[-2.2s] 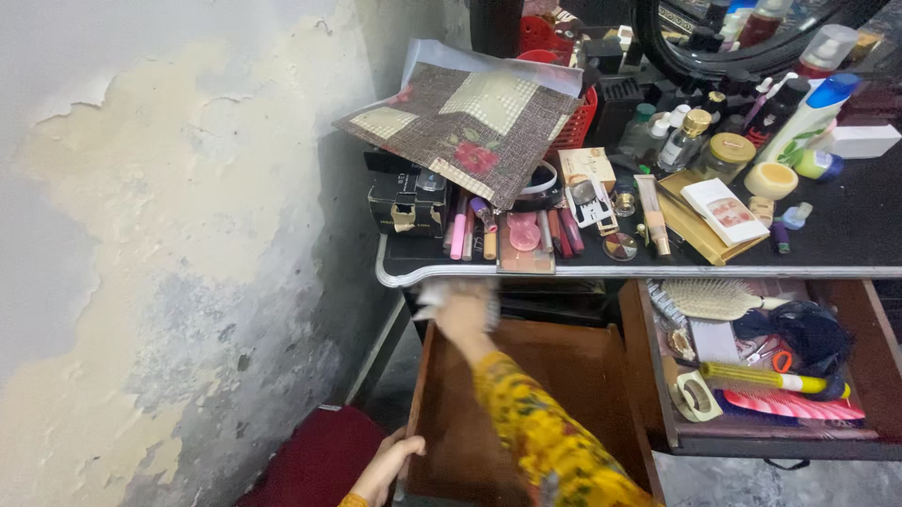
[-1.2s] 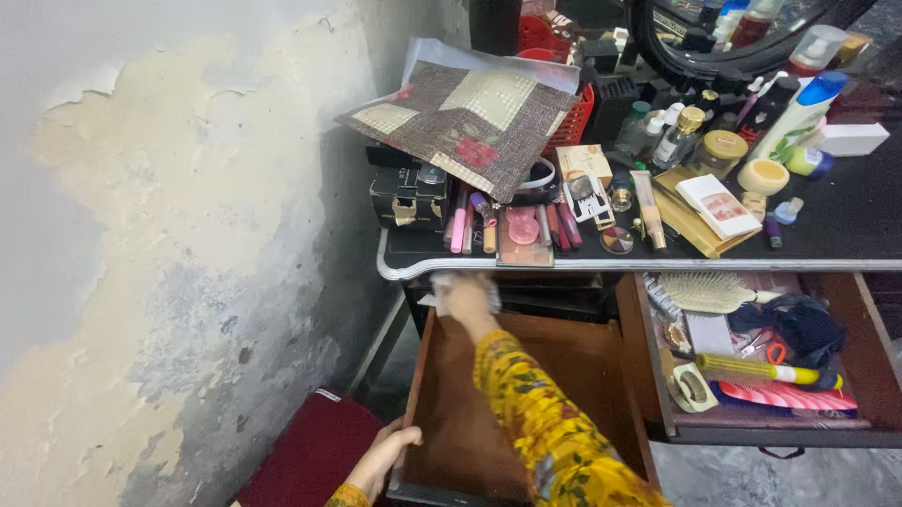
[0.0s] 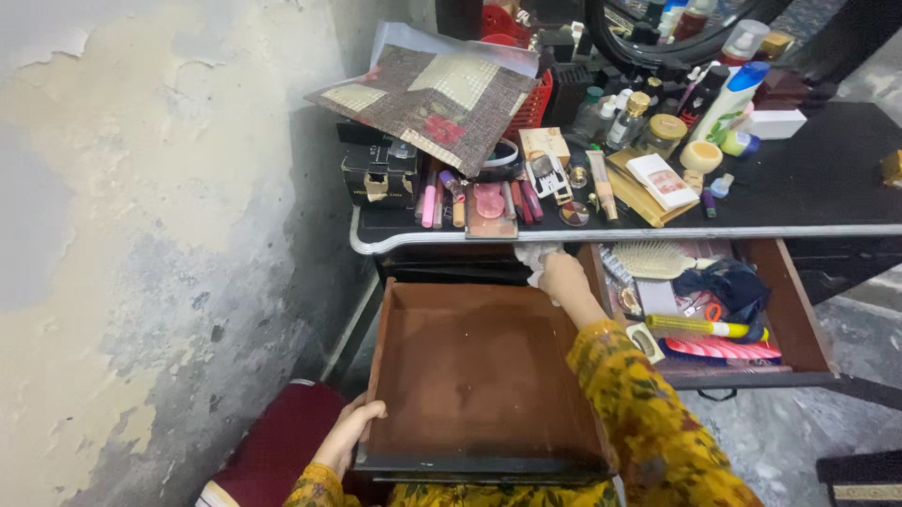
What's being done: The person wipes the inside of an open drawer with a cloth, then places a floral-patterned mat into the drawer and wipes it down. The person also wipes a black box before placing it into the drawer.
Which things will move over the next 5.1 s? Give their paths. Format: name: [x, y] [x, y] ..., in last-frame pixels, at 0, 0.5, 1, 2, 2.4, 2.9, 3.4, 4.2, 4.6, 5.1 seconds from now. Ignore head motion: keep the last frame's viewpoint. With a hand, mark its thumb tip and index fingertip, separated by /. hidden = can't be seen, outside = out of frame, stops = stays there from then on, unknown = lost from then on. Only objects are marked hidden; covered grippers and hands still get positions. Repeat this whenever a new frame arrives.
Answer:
empty brown wooden drawer: [483, 380] [480, 376] [475, 384] [486, 372] [485, 346] [485, 344] [485, 325] [487, 317] stops
white patterned cloth: [536, 259] [509, 258] [497, 265] [472, 426] [476, 399] [476, 394] [479, 362] [522, 310] [447, 339] [402, 241]
left hand: [382, 409]/[389, 394] [381, 412]/[384, 393] [378, 421]/[384, 398] [380, 404]/[385, 388] [379, 382]/[385, 376] [381, 384]/[381, 376] [385, 348]/[375, 338] [395, 388]/[369, 379] [392, 383]/[370, 364] [388, 298]/[377, 289]
right hand: [545, 277]/[544, 269] [509, 267]/[509, 262] [528, 265]/[525, 261] [525, 485]/[511, 463] [527, 451]/[510, 427] [531, 454]/[513, 428] [529, 404]/[513, 388] [501, 318]/[519, 312] [451, 341]/[445, 323] [404, 263]/[395, 247]

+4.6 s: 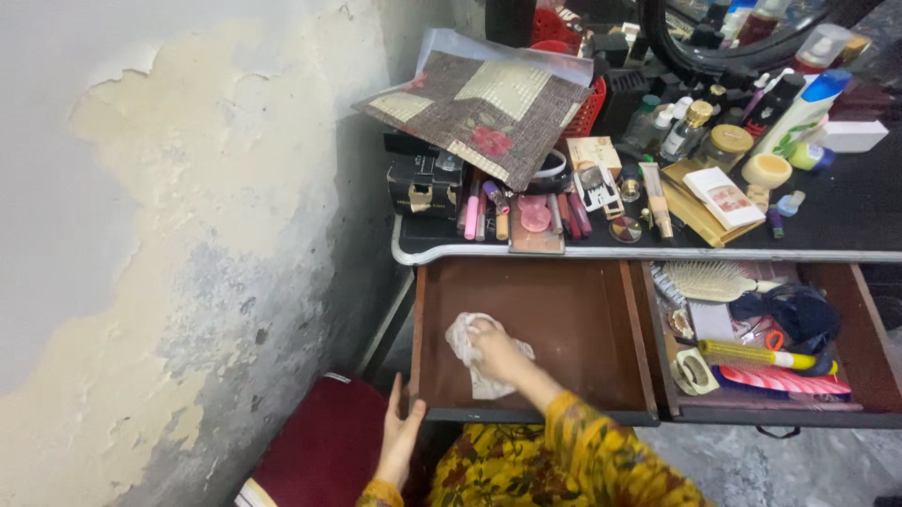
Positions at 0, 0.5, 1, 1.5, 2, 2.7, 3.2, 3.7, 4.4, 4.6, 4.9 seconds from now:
white patterned cloth: [478, 352] [437, 254] [441, 373] [495, 411] [580, 410] [623, 388] [485, 399] [564, 403] [587, 395] [548, 392] [555, 417]
left hand: [423, 397]/[400, 375] [421, 310]/[409, 301] [423, 312]/[404, 296] [425, 313]/[406, 300] [425, 318]/[406, 305] [418, 312]/[405, 301] [419, 314]/[406, 303] [418, 312]/[405, 300] [418, 312]/[405, 301] [417, 314]/[404, 303] [420, 326]/[409, 316]
right hand: [482, 355]/[476, 335] [439, 276]/[429, 260] [444, 386]/[450, 356] [504, 448]/[500, 422] [592, 411]/[578, 394] [628, 409]/[631, 382] [491, 436]/[484, 412] [580, 435]/[571, 415] [584, 432]/[588, 405] [556, 425]/[552, 405] [564, 451]/[558, 427]

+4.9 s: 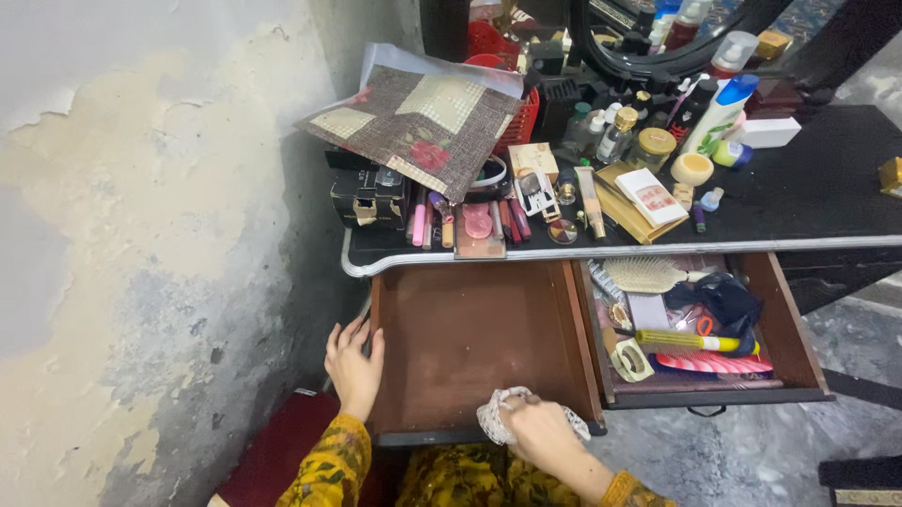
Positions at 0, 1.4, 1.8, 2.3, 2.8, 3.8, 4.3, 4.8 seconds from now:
white patterned cloth: [510, 413] [505, 389] [502, 409] [491, 372] [534, 360] [491, 382] [517, 315] [508, 335]
left hand: [380, 335]/[369, 324] [392, 414]/[375, 415] [387, 427]/[324, 400] [392, 403]/[354, 362] [390, 417]/[346, 384] [400, 452]/[370, 410] [397, 363]/[358, 337] [397, 354]/[372, 317]
right hand: [519, 444]/[513, 422] [509, 421]/[511, 392] [508, 440]/[508, 414] [487, 413]/[494, 382] [540, 394]/[543, 373] [499, 414]/[486, 399] [532, 328]/[527, 316] [505, 347]/[509, 328]

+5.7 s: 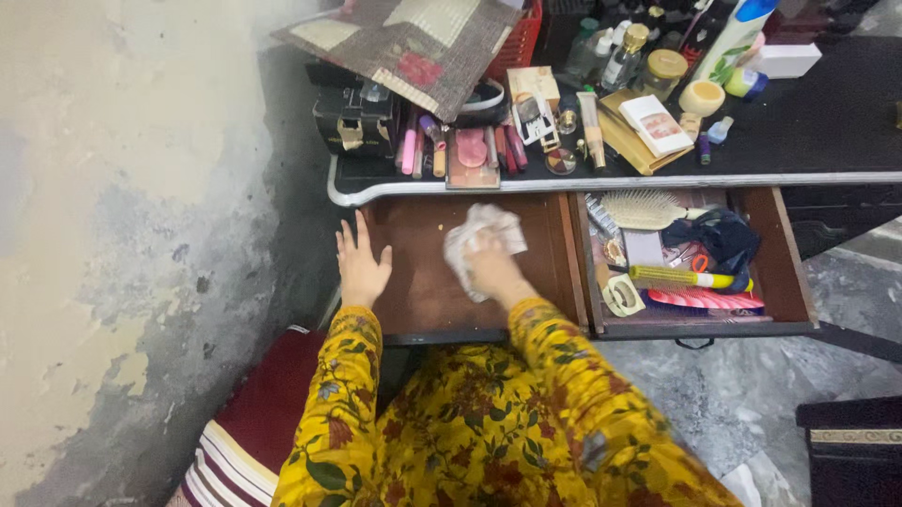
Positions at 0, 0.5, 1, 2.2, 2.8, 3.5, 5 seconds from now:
white patterned cloth: [482, 242] [473, 251] [401, 290] [434, 210] [524, 239] [407, 235] [363, 294]
left hand: [389, 248]/[356, 209] [382, 245]/[361, 217] [376, 244]/[359, 215] [371, 245]/[358, 221] [370, 244]/[359, 221] [371, 246]/[361, 225] [308, 345]/[346, 320]
right hand: [472, 277]/[466, 250] [474, 276]/[462, 252] [410, 300]/[392, 288] [439, 234]/[422, 222] [516, 244]/[532, 215] [403, 273]/[391, 247] [363, 307]/[354, 294]

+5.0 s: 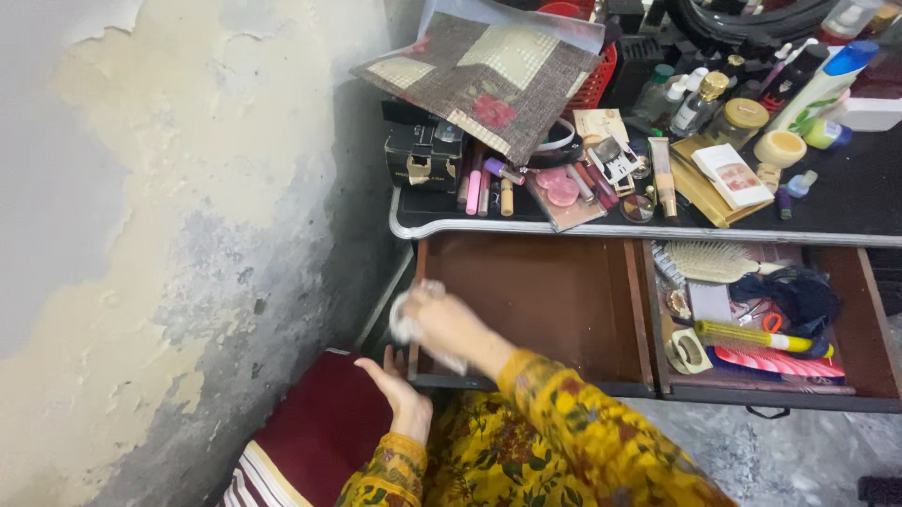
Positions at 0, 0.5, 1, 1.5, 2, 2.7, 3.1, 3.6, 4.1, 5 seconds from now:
white patterned cloth: [417, 318] [476, 366] [631, 381] [471, 363] [583, 353] [608, 303] [587, 380] [568, 402] [651, 331] [491, 364]
left hand: [356, 367]/[391, 346] [354, 365]/[385, 339] [377, 343]/[389, 334] [418, 337]/[411, 327] [433, 321]/[397, 301] [469, 280]/[456, 218] [463, 280]/[459, 220] [470, 294]/[478, 255] [524, 341]/[537, 329] [462, 281]/[468, 277]
right hand: [417, 331]/[408, 318] [476, 394]/[455, 367] [631, 401]/[626, 360] [460, 361]/[448, 353] [576, 353]/[558, 323] [619, 320]/[609, 283] [582, 413]/[577, 369] [577, 411]/[562, 393] [655, 354]/[644, 322] [485, 363]/[463, 338]

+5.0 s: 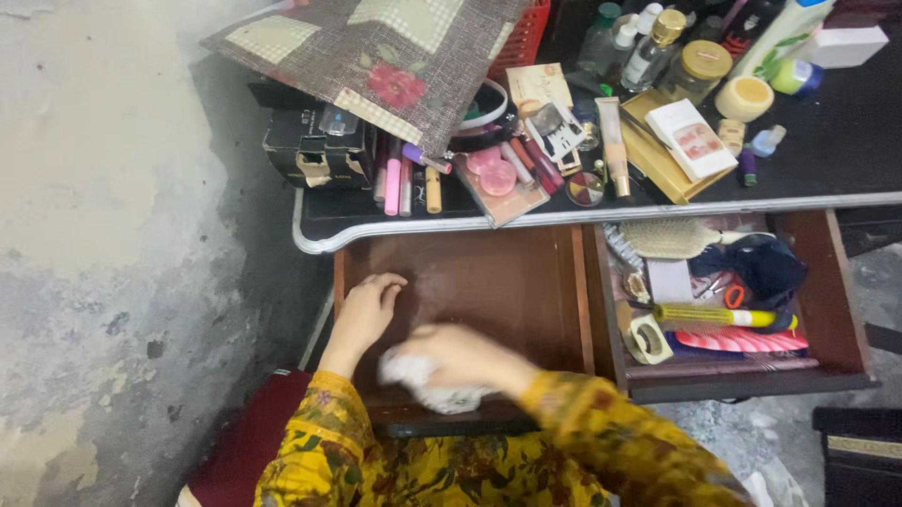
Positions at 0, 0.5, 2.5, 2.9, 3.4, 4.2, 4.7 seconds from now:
white patterned cloth: [434, 383] [538, 391] [576, 383] [704, 398] [684, 458] [531, 381] [520, 357]
floral-patterned mat: [378, 54] [378, 54] [265, 23] [477, 333] [466, 365] [478, 351] [469, 344]
left hand: [395, 290]/[403, 283] [398, 295]/[404, 284] outside [368, 398]/[368, 380] [366, 422]/[337, 404] [414, 290]/[400, 259] [408, 290]/[405, 280]
right hand: [428, 382]/[401, 358] [545, 388]/[512, 379] [595, 383]/[586, 356] [724, 376]/[721, 356] [690, 444]/[694, 372] [534, 331]/[548, 296] [526, 301]/[529, 243]

